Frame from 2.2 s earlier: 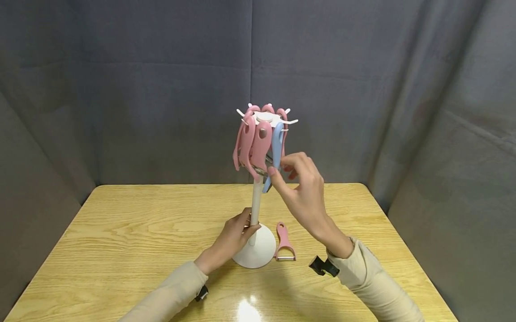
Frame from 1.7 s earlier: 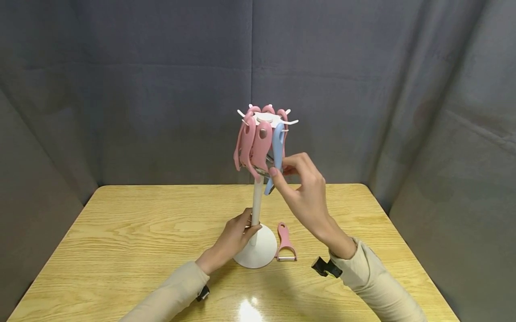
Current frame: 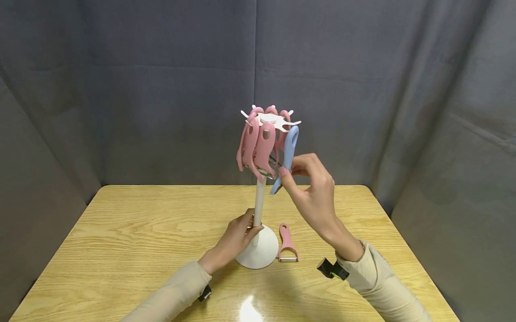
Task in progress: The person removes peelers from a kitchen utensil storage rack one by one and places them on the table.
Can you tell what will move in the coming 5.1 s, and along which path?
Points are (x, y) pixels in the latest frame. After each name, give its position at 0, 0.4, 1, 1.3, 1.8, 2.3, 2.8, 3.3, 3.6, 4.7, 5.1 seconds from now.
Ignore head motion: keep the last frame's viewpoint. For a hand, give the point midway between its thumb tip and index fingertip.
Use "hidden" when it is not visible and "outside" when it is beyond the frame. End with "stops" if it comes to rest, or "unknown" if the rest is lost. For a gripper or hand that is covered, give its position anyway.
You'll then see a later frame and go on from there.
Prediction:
blue peeler: (288, 157) (289, 160) (294, 164) (296, 168) (298, 173) (300, 178) (300, 184) (298, 188) (297, 189) (295, 200) (295, 204)
right hand: (284, 168) (285, 170) (289, 172) (291, 175) (294, 180) (296, 184) (295, 189) (293, 193) (293, 194) (291, 204) (292, 207)

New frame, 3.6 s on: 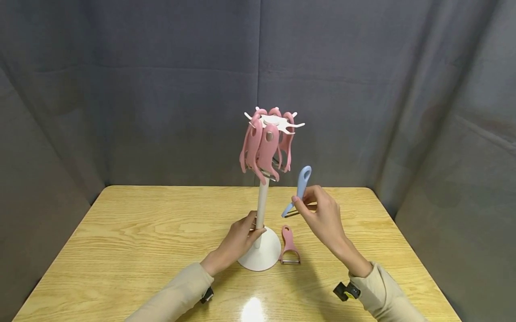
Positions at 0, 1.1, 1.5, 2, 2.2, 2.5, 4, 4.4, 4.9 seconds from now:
blue peeler: (300, 191) (298, 202) (298, 206) (300, 209) (301, 211) (301, 213) (304, 220) (305, 223) (308, 229)
right hand: (296, 196) (294, 206) (294, 209) (297, 212) (298, 214) (298, 215) (302, 222) (303, 224) (306, 230)

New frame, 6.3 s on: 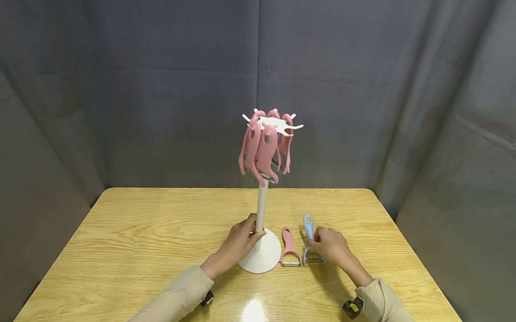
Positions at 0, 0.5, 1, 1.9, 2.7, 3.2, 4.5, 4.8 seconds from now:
right hand: (309, 238) (310, 240) (310, 242) (308, 243) (312, 239) (310, 235) (305, 225) (304, 224)

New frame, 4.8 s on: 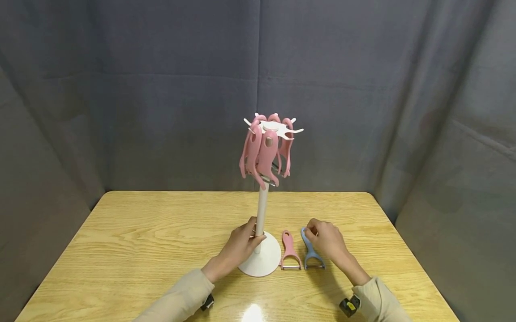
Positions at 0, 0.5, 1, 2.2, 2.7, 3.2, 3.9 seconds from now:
right hand: (304, 227) (302, 225) (300, 221) (295, 205) (294, 196) (296, 182) unknown

